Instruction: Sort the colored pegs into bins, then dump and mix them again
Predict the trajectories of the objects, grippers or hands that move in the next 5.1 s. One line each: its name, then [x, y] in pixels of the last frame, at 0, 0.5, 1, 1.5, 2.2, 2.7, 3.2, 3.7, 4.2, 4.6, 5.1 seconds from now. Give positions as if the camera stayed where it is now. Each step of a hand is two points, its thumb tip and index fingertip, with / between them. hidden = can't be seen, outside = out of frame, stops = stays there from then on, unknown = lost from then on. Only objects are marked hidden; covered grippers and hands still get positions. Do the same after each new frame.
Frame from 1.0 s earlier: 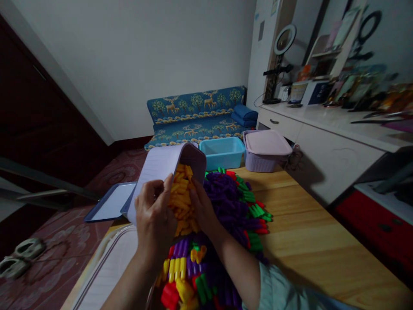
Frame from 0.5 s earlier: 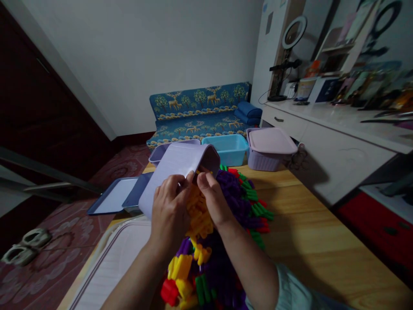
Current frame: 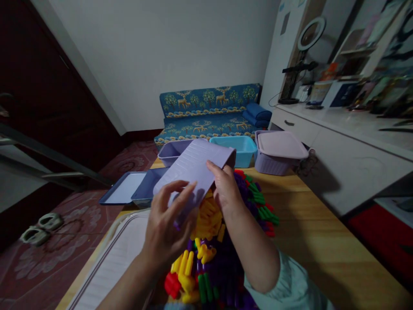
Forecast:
large lavender plastic bin: [194, 174] [194, 173] [199, 177] [209, 170] [218, 151] [205, 158] [275, 182] [345, 229] [336, 234] [328, 239] [328, 239]
bunch of yellow pegs: [206, 220] [195, 224] [193, 230] [193, 227] [191, 226] [196, 230] [192, 222] [187, 214] [185, 212] [186, 216] [186, 216]
left hand: [187, 205]/[192, 184] [152, 190]/[159, 183] [162, 186]/[167, 176] [172, 188]/[179, 179] [224, 198]/[222, 186] [230, 199]/[224, 181] unknown
right hand: [206, 162]/[207, 159] [218, 158]/[217, 156] [233, 168]/[224, 168] [242, 168]/[233, 163] [263, 151]/[250, 144] [254, 144]/[240, 136] [277, 138]/[270, 135] [300, 199]/[297, 201] unknown

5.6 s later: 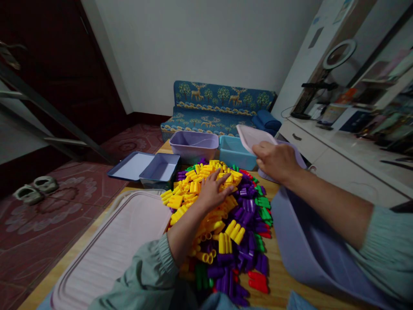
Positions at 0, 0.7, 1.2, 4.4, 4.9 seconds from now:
ribbed lavender plastic basket: [284, 164] [284, 164] [284, 164] [185, 187] [226, 190]
pale pink lid: [259, 143] [165, 198] [96, 271] [166, 248] [166, 248]
bunch of orange pegs: hidden [286, 166] [286, 166] [187, 185] hidden
left hand: [232, 185]/[230, 174] [144, 204]/[149, 182] [79, 250]/[86, 245] [203, 201]/[206, 188] unknown
right hand: [260, 157]/[258, 154] [153, 247]/[155, 243] [178, 270]/[177, 271] [184, 225]/[173, 215] [210, 224]/[204, 211]

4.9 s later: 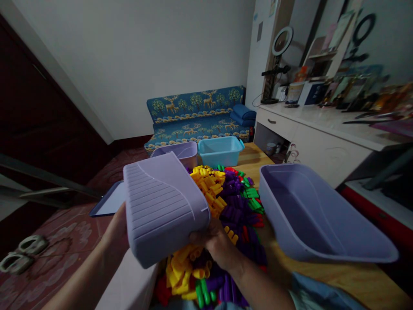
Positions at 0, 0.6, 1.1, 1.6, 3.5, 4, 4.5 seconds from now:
ribbed lavender plastic basket: [165, 207] [181, 195] [192, 196] [195, 194] [182, 193] hidden [199, 168]
bunch of orange pegs: hidden hidden hidden hidden [188, 246] [188, 246] [194, 230]
right hand: [190, 237]/[183, 225] [211, 217]/[208, 200] [224, 204]/[216, 201] [233, 203]/[221, 196] [234, 195]/[230, 179] [210, 243]/[204, 204] [247, 175]/[245, 146]

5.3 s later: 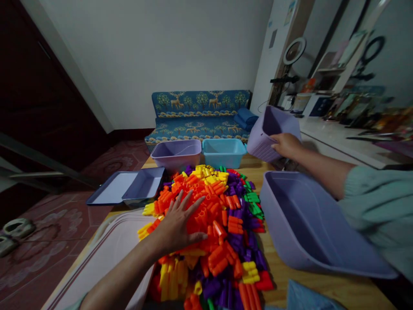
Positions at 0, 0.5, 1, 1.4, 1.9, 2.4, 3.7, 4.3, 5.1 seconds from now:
ribbed lavender plastic basket: [274, 135] [265, 156] [263, 158] [264, 160] [265, 160] [266, 162] [269, 160] stops
bunch of orange pegs: [200, 215] [200, 215] [200, 215] [200, 215] [200, 215] [200, 215] [202, 212] [208, 201] [210, 211]
left hand: [207, 237]/[202, 198] [208, 237]/[203, 198] [206, 236]/[203, 199] [207, 236]/[203, 199] [206, 235]/[203, 198] [206, 235]/[203, 198] [205, 224]/[191, 197] [229, 212]/[227, 184] [196, 217]/[185, 206]
right hand: [272, 146]/[267, 142] [270, 163]/[263, 161] [274, 167]/[264, 170] [273, 168]/[265, 172] [274, 168]/[267, 172] [270, 163]/[263, 165] [221, 198]/[226, 188] [232, 191]/[232, 183] unknown

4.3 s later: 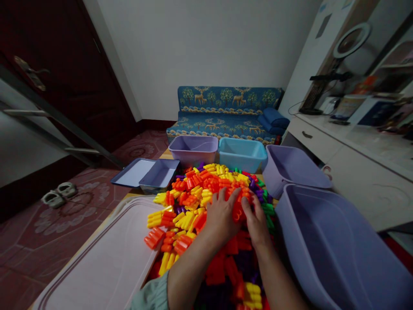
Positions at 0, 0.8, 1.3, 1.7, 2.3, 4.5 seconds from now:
bunch of orange pegs: [216, 202] [217, 213] [219, 216] [223, 216] hidden hidden
pile of multicolored pegs: [212, 224] [213, 226] [215, 227] [216, 227] [218, 239] [213, 225]
left hand: [237, 219]/[239, 189] [202, 216]/[193, 202] [225, 221]/[214, 190] [235, 220]/[223, 186] [243, 187]/[233, 145] [229, 180]/[231, 163]

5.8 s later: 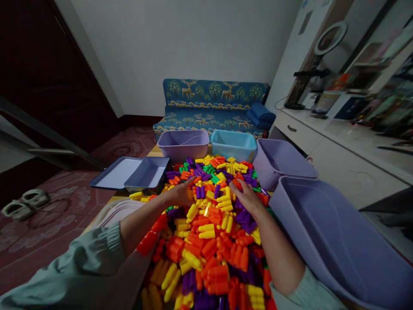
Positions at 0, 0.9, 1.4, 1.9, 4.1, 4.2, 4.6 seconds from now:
pile of multicolored pegs: [210, 224] [208, 230] [210, 236] [212, 226] [209, 238] [209, 239] [212, 223]
left hand: [195, 205]/[198, 181] [226, 192]/[222, 164] [215, 205]/[221, 183] [180, 298]/[214, 234] [211, 203]/[218, 169] [203, 218]/[216, 187] [171, 309]/[211, 251]
right hand: [231, 183]/[238, 180] [234, 170]/[232, 160] [236, 187]/[236, 177] [237, 272]/[240, 226] [231, 189]/[236, 171] [229, 217]/[232, 189] outside/[211, 273]

